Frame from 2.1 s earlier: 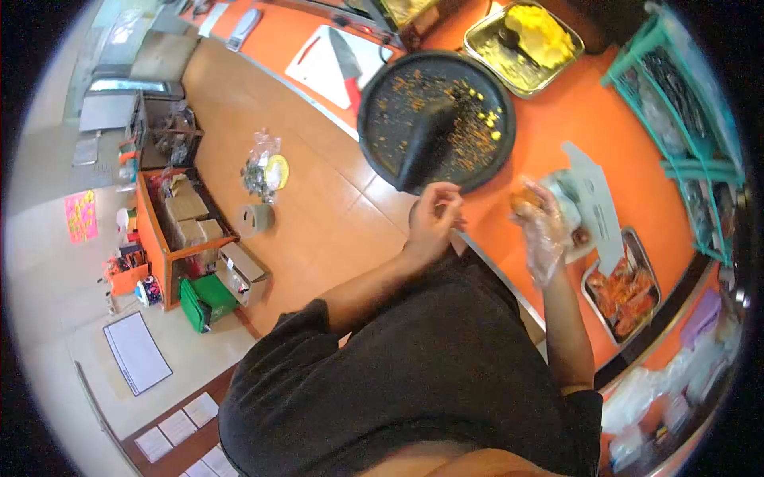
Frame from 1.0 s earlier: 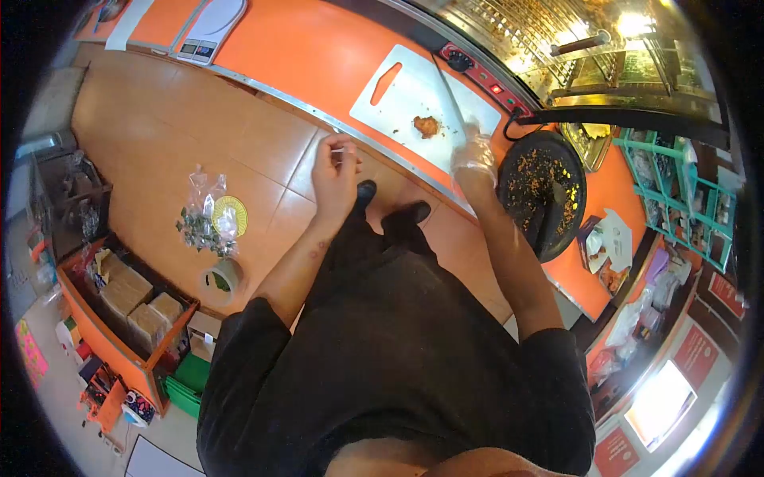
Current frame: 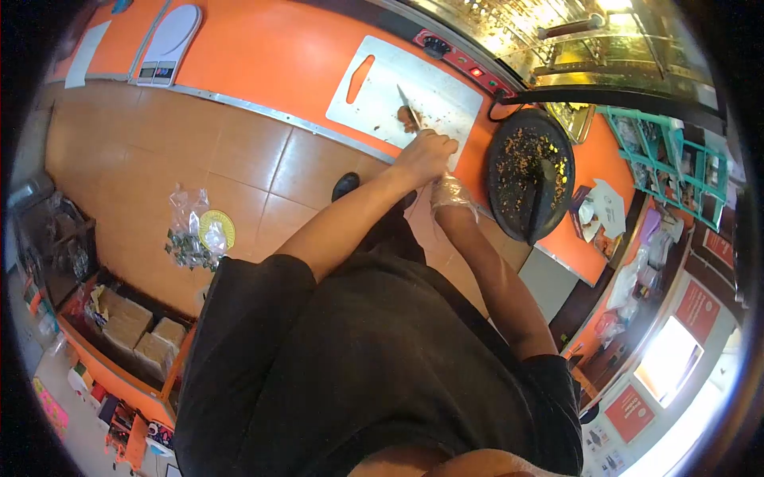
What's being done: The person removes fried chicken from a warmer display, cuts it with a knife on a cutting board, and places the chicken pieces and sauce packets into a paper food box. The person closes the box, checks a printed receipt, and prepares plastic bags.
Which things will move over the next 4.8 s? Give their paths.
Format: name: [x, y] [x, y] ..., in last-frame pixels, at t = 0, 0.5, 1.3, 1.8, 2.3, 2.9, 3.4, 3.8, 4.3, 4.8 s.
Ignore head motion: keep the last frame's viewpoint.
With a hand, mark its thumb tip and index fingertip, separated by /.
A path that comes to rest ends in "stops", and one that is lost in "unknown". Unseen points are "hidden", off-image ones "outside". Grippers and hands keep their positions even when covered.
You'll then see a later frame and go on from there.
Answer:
fried chicken piece: [408, 118] [408, 118] [408, 118] [435, 109] [498, 125] [614, 243] [612, 248] [607, 249] [599, 235] [590, 221]
red-handled knife: [415, 119] [416, 118] [469, 123] stops
left hand: [448, 163]/[454, 153] [448, 158]/[455, 150] [344, 178]/[350, 172] [320, 174]/[324, 169] [334, 172]/[338, 169] [399, 205]/[397, 203] [422, 299]/[417, 300] [547, 260]/[543, 258] [581, 215]/[576, 206] [572, 216]/[570, 206]
right hand: [436, 184]/[440, 178] [433, 181]/[431, 180] [412, 136]/[426, 115] [447, 106]/[438, 104] [542, 146]/[505, 117] [631, 264]/[625, 242] [627, 256]/[621, 246] [622, 257]/[615, 247] [595, 232]/[590, 226] [596, 247]/[592, 235]

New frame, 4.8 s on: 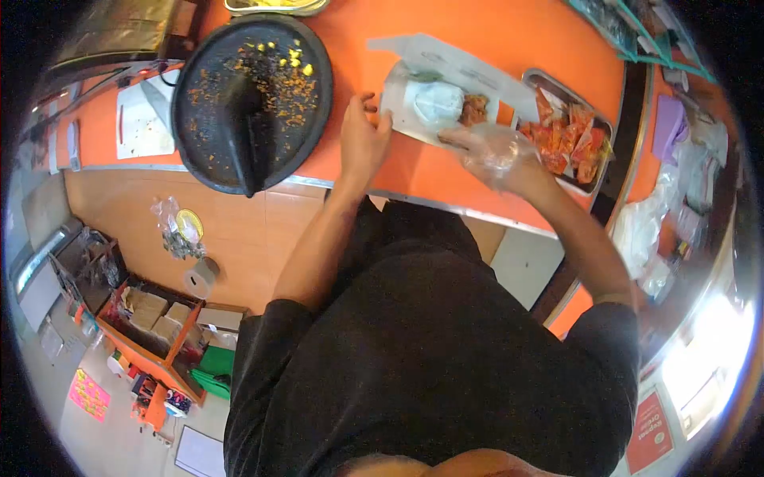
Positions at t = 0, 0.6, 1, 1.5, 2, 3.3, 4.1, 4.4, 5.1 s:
paper food box: [444, 105] [431, 103] [431, 103] [431, 103] [431, 99] [460, 107] [457, 102] [462, 104] [450, 103]
dark sauce packet: hidden hidden hidden hidden hidden [639, 13] [658, 59] [470, 83] [423, 79]
left hand: [382, 116]/[374, 101] [192, 156]/[200, 159] [46, 125]/[46, 114] [53, 97]/[75, 73] [109, 172]/[128, 156] [457, 98]/[458, 89] [458, 111]/[437, 61] [451, 112]/[424, 67] [425, 109]/[383, 72]
right hand: [467, 161]/[456, 139] [208, 207]/[207, 194] [59, 139]/[73, 102] unknown

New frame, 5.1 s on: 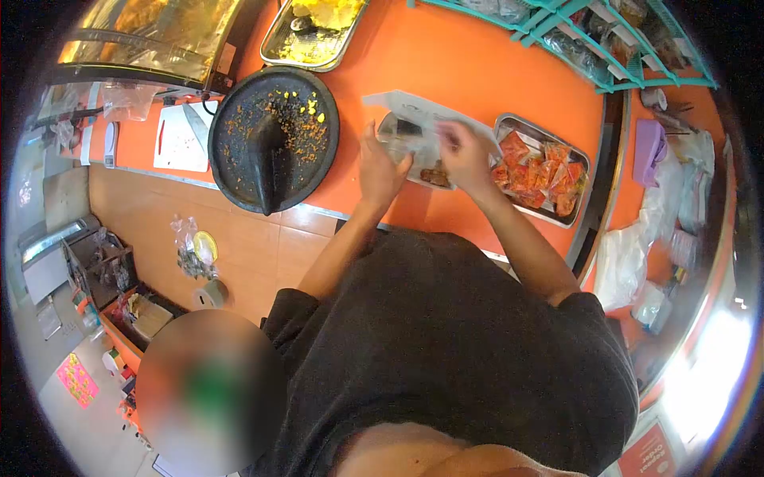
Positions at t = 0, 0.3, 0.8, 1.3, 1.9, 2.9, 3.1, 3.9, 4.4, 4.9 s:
paper food box: [423, 145] [423, 147] [400, 158] [401, 164] [397, 158] [407, 169] [407, 173] [409, 176] [400, 175] [392, 170]
left hand: [407, 152]/[374, 122] [390, 147]/[377, 130] [361, 147]/[338, 124] [391, 140]/[399, 123] [389, 106]/[392, 94] [384, 143]/[389, 127] [380, 166]/[379, 147] [385, 152]/[384, 133] [387, 174]/[389, 143] [390, 178]/[388, 151]
right hand: [439, 139]/[439, 126] [459, 159]/[464, 149] [479, 168]/[501, 162] [460, 149]/[468, 133] [484, 141]/[488, 131] [474, 171]/[479, 154] [456, 198]/[459, 176] [456, 178]/[467, 163] [424, 199]/[445, 171] [427, 198]/[441, 168]

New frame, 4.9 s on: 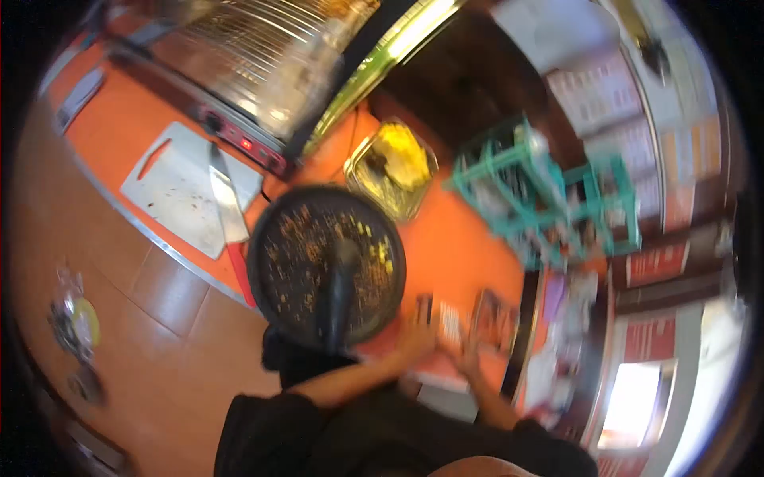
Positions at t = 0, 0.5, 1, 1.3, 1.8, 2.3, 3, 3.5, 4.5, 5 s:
paper food box: [439, 324] [436, 324] [421, 315] [409, 315] [408, 314] [422, 308] [423, 303] [440, 307] hidden hidden
left hand: [438, 330]/[437, 309] [438, 344]/[457, 327] [435, 340]/[450, 335] [434, 341]/[447, 333] [433, 340]/[443, 334] [449, 331]/[455, 324] [444, 338]/[454, 330] [468, 355]/[475, 344] outside outside
right hand: [447, 346]/[464, 325] [454, 348]/[456, 332] [531, 328]/[531, 327] [557, 309]/[552, 313] [572, 314]/[568, 314] [527, 316]/[521, 318] [430, 331]/[425, 327] [484, 393]/[482, 388] outside outside

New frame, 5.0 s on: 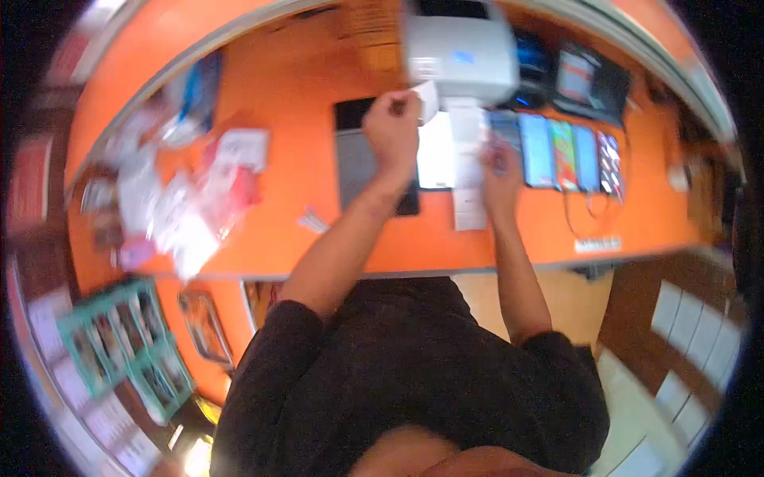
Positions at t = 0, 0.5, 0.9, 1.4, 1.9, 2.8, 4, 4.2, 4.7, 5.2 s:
small printed label: [425, 100] [264, 323] [232, 395] [231, 390] [231, 390] hidden hidden hidden hidden hidden
white printer paper strip: [468, 167] [478, 129] [478, 129] [478, 129] [478, 129] [478, 129] [478, 129] hidden hidden hidden
clear plastic bag: hidden hidden hidden hidden [150, 234] [162, 208] [104, 192] [74, 264] [183, 409] [221, 449]
left hand: [417, 97]/[415, 101] [279, 342]/[271, 339] [249, 430]/[244, 432] [253, 395]/[238, 396] [199, 377]/[197, 374] [147, 247]/[142, 247] [188, 229]/[192, 221] [117, 298]/[105, 299] [162, 407]/[152, 396] [217, 462]/[207, 456]
right hand: [486, 153]/[497, 141] [272, 310]/[272, 309] [229, 395]/[229, 388] [213, 350]/[213, 345] [127, 219]/[132, 209] [129, 152]/[134, 155] [82, 180]/[90, 172] [50, 262]/[55, 251] [147, 387]/[152, 392] [188, 439]/[192, 435]

